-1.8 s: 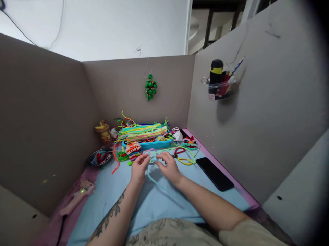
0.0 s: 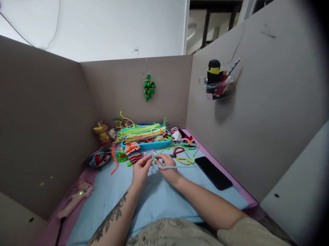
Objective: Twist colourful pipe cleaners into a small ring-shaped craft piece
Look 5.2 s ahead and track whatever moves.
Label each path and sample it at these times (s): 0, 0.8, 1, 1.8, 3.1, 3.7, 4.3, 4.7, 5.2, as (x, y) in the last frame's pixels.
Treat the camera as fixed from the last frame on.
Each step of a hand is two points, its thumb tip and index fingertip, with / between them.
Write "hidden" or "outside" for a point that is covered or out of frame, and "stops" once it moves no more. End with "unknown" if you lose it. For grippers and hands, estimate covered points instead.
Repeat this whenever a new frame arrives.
right hand: (156, 161)/(155, 157) (154, 162)/(152, 160) (152, 163)/(152, 158) (152, 167)/(151, 169) (155, 156)/(159, 159) (159, 153)/(161, 158) (158, 153)/(158, 158) stops

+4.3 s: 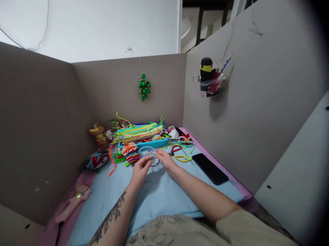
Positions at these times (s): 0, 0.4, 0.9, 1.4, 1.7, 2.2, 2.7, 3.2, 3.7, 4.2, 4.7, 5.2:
left hand: (153, 162)/(153, 157) (153, 160)/(147, 154) (150, 160)/(142, 155) (150, 159)/(143, 154) (151, 160)/(143, 156) (151, 159)/(143, 153) (147, 158)/(140, 151) (147, 158)/(138, 151) (151, 162)/(150, 160) (150, 162)/(150, 159) (150, 160)/(144, 158) (149, 161)/(144, 165)
right hand: (155, 153)/(155, 157) (155, 153)/(155, 158) (155, 154)/(155, 158) (154, 154)/(155, 158) (155, 156)/(155, 159) (156, 155)/(156, 158) (154, 159)/(153, 162) (156, 155)/(155, 159) stops

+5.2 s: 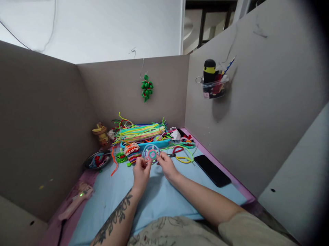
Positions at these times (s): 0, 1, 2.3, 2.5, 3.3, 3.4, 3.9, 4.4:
left hand: (151, 161)/(146, 165) (150, 159)/(149, 156) (148, 159)/(148, 156) (151, 160)/(150, 157) (149, 160)/(149, 156) (148, 158)/(148, 155) (146, 157)/(145, 153) (144, 156)/(143, 152)
right hand: (157, 155)/(159, 162) (162, 152)/(161, 151) (168, 148)/(167, 147) (168, 147)/(169, 146) (157, 158)/(157, 158) (157, 157)/(157, 155) (155, 165)/(152, 162) (149, 185)/(143, 186)

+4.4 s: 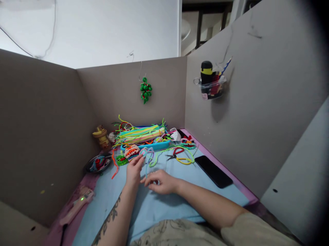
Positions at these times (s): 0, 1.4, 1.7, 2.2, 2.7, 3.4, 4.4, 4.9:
pink and light blue pipe cleaner ring: (147, 154) (150, 156) (150, 156) (151, 156) (153, 156) (150, 157) (153, 160) (156, 162)
left hand: (144, 158)/(143, 155) (151, 163)/(150, 161) (152, 164)/(151, 162) (154, 164)/(153, 162) (155, 165)/(155, 161) (149, 161)/(149, 156) (153, 162)/(152, 161) (154, 163)/(153, 162)
right hand: (150, 188)/(143, 189) (157, 161)/(156, 161) (157, 162)/(155, 160) (155, 162)/(154, 164) (157, 159)/(159, 165) (153, 168)/(150, 168) (156, 160)/(157, 158) (157, 158)/(161, 163)

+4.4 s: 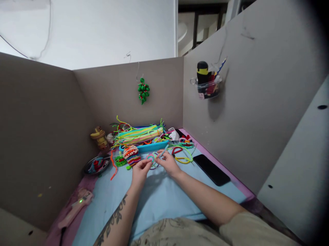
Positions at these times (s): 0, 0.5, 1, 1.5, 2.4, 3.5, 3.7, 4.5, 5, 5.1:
pink and light blue pipe cleaner ring: (152, 160) (155, 162) (155, 156) (152, 159) (147, 157) (148, 157) (144, 157) (151, 158) stops
left hand: (152, 163)/(151, 161) (153, 163)/(152, 162) (153, 165)/(150, 165) (152, 163)/(146, 166) (148, 160)/(143, 161) (145, 159)/(141, 157) (142, 158)/(139, 157) (152, 164)/(149, 161) stops
right hand: (155, 160)/(156, 158) (156, 158)/(160, 163) (160, 154)/(161, 159) (156, 159)/(158, 163) (160, 156)/(161, 153) (163, 151)/(163, 152) (164, 150)/(164, 151) (153, 165)/(155, 168) (153, 171)/(149, 166) (153, 171)/(150, 166)

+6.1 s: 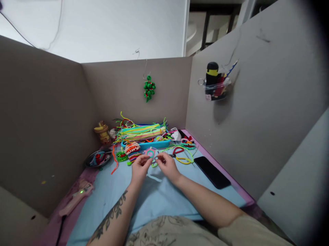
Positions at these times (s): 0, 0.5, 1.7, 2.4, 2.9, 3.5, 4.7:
right hand: (157, 160)/(156, 159) (157, 158)/(157, 159) (156, 159)/(158, 162) (157, 159)/(157, 158) (151, 172)/(149, 173) (154, 163)/(156, 156) (160, 155)/(164, 159)

